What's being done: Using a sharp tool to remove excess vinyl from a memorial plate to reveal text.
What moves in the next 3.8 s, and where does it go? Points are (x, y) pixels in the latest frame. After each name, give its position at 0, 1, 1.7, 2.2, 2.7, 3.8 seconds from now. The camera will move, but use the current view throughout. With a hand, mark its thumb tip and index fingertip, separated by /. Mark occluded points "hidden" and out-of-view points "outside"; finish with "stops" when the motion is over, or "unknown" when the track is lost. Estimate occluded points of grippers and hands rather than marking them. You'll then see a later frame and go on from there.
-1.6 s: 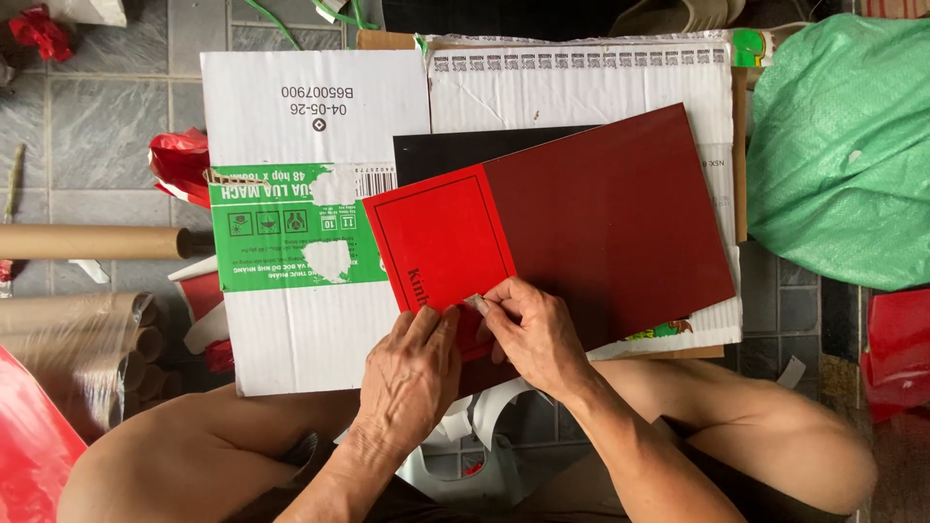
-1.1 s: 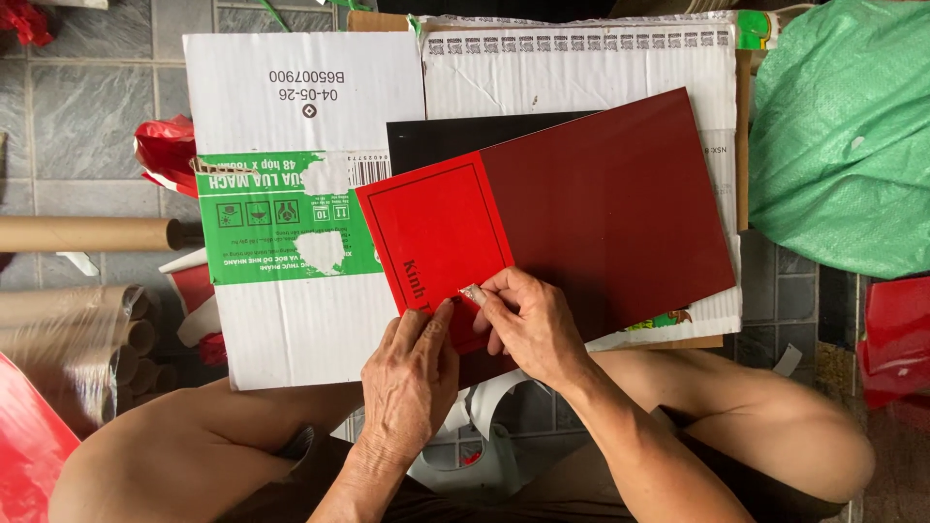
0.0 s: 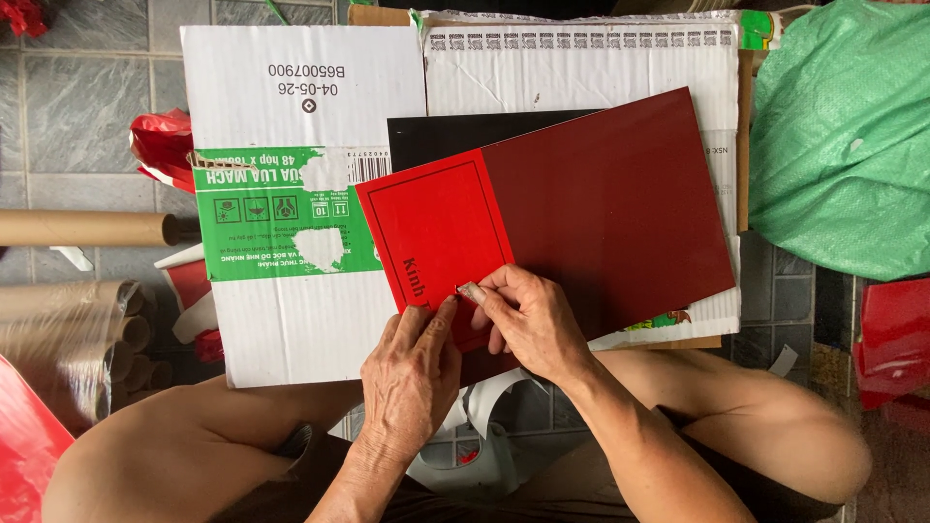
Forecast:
left hand: (447, 342)/(450, 299) (456, 299)/(444, 294) (410, 325)/(405, 315) (432, 343)/(442, 325) (453, 335)/(451, 281) (448, 333)/(451, 277)

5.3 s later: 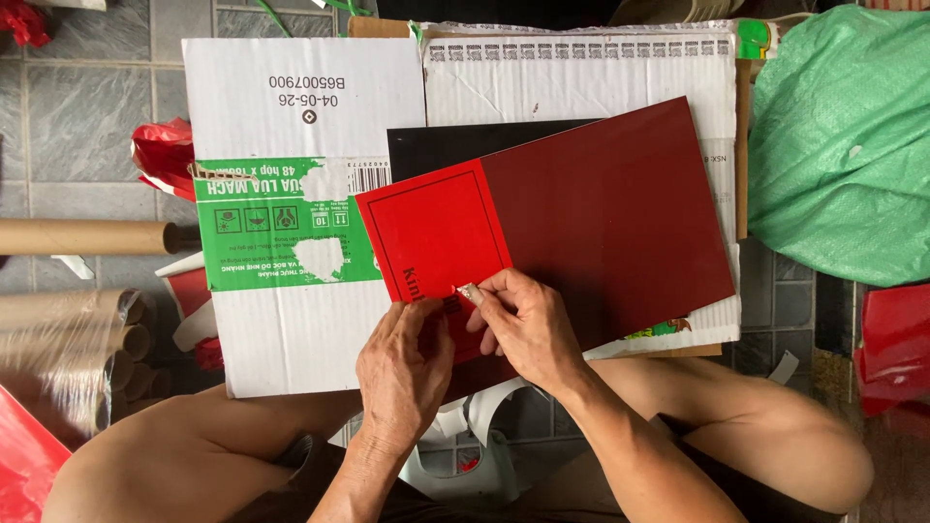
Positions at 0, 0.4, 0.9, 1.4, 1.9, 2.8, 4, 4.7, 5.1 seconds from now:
small tape-wrapped blade: (471, 293) (467, 292) (467, 291) (467, 293) (473, 291) (466, 290) (460, 339) (456, 284) (456, 281)
left hand: (442, 325)/(438, 304) (442, 325)/(437, 304) (456, 308)/(444, 295) (438, 305)/(429, 304) (400, 350)/(397, 339) (446, 338)/(448, 288) (437, 356)/(440, 333) (428, 345)/(427, 296) (434, 332)/(435, 278)
right hand: (475, 292)/(475, 298) (474, 293)/(471, 297) (472, 291)/(474, 298) (470, 293)/(474, 304) (476, 287)/(475, 299) (465, 288)/(469, 300) (467, 336)/(463, 345) (457, 282)/(461, 290) (456, 279)/(462, 289)

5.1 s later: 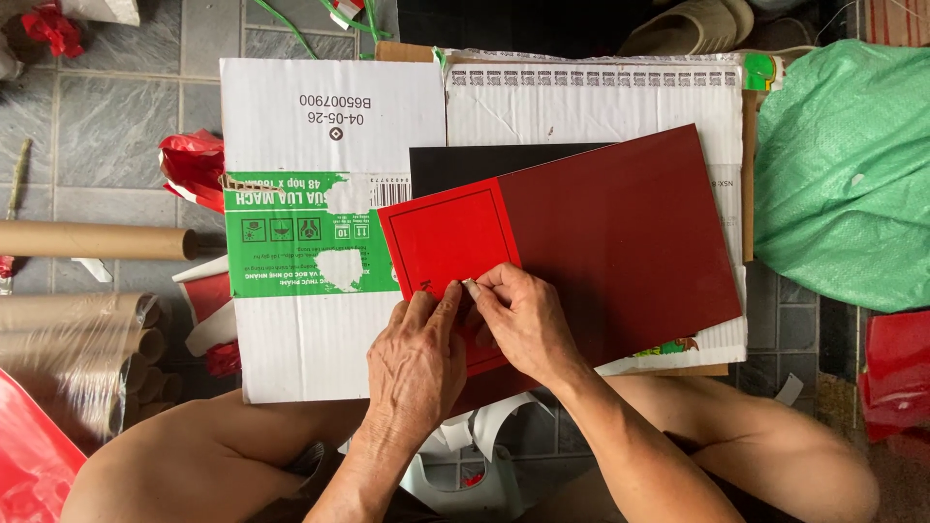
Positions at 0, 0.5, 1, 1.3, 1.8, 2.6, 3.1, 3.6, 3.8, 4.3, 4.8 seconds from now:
small tape-wrapped blade: (471, 286) (480, 290) (477, 273) (477, 270) (462, 294) (482, 263) (483, 263) (483, 264) stops
left hand: (448, 334)/(451, 283) (432, 311)/(426, 313) (449, 314)/(448, 281) (454, 316)/(459, 267) (438, 294)/(438, 291) (441, 321)/(448, 265) (425, 317)/(437, 255) (422, 311)/(426, 257) (426, 330)/(430, 294) (450, 322)/(450, 275) (455, 317)/(456, 266)
right hand: (471, 285)/(476, 294) (487, 294)/(483, 305) (480, 272)/(483, 280) (478, 272)/(481, 280) (473, 285)/(467, 294) (487, 261)/(486, 272) (486, 260)/(485, 270) (486, 262)/(484, 270) (478, 263)/(482, 274) stops

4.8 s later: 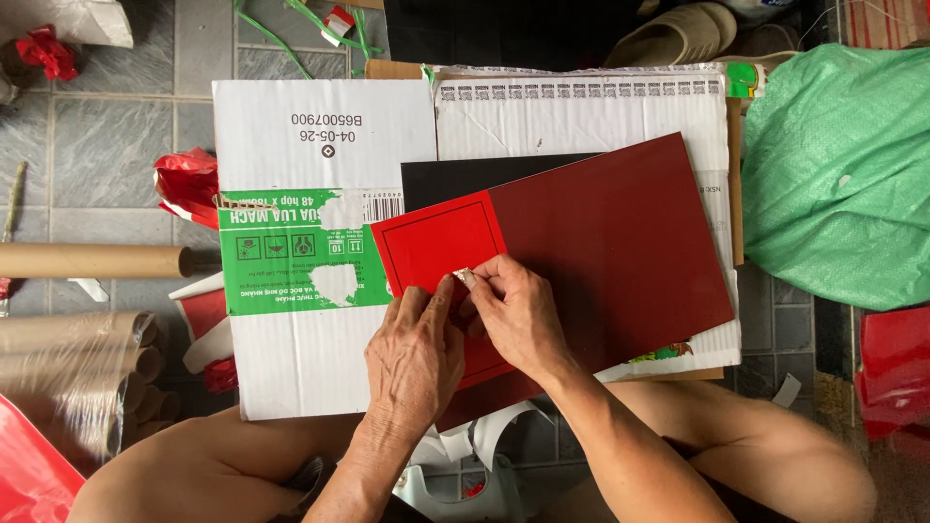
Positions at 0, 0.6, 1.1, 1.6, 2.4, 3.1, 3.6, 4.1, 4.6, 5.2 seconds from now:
left hand: (445, 327)/(445, 276) (437, 323)/(441, 276) (438, 306)/(433, 289) (448, 285)/(437, 278) (423, 285)/(417, 286) (406, 320)/(403, 292) (440, 327)/(443, 292) (445, 318)/(437, 272) (445, 312)/(441, 263) (428, 303)/(430, 278)

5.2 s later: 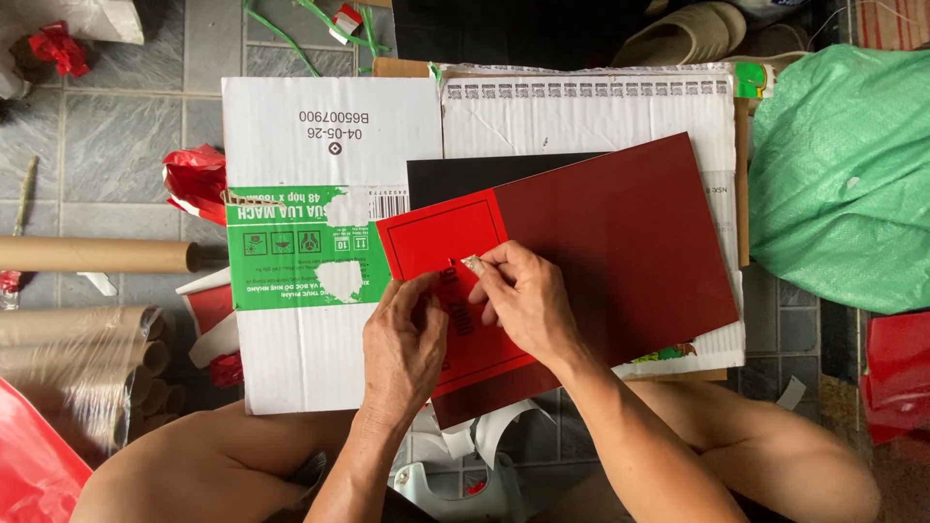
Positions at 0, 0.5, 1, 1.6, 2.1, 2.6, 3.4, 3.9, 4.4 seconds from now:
small tape-wrapped blade: (472, 264) (463, 268) (463, 267) (462, 266) (462, 267) (467, 257) (466, 261) (453, 271) (445, 284)
left hand: (434, 305)/(435, 280) (439, 305)/(438, 278) (451, 268)/(439, 271) (430, 276)/(421, 279) (425, 243)/(422, 240) (413, 343)/(420, 319) (449, 304)/(449, 255) (425, 308)/(435, 265) (424, 299)/(427, 285)
right hand: (474, 266)/(478, 275) (465, 267)/(468, 274) (468, 267)/(470, 274) (465, 267)/(473, 278) (466, 266)/(472, 275) (467, 257)/(472, 269) (467, 258)/(475, 267) (454, 270)/(454, 281) (451, 284)/(450, 294)

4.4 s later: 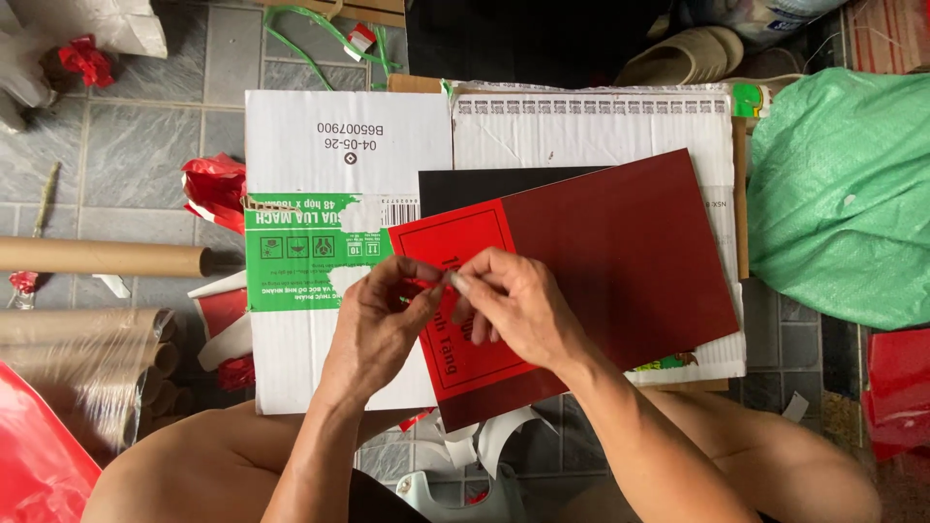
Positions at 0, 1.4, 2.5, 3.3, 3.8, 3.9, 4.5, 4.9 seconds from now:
small tape-wrapped blade: (455, 280) (544, 332) (543, 335) (543, 345) (521, 371) (512, 373) (552, 351) (581, 336)
left hand: (435, 294)/(436, 281) (508, 402)/(511, 355) (527, 378)/(527, 334) (505, 416)/(506, 367) (487, 422)/(493, 368) (481, 428)/(487, 374) (479, 429)/(485, 377) (487, 427)/(489, 379)
right hand: (461, 280)/(459, 290) (547, 333)/(547, 339) (548, 335)/(542, 346) (548, 350)/(545, 351) (534, 374)/(543, 371) (524, 379)/(532, 378) (526, 378)/(531, 374) (583, 341)/(580, 342)

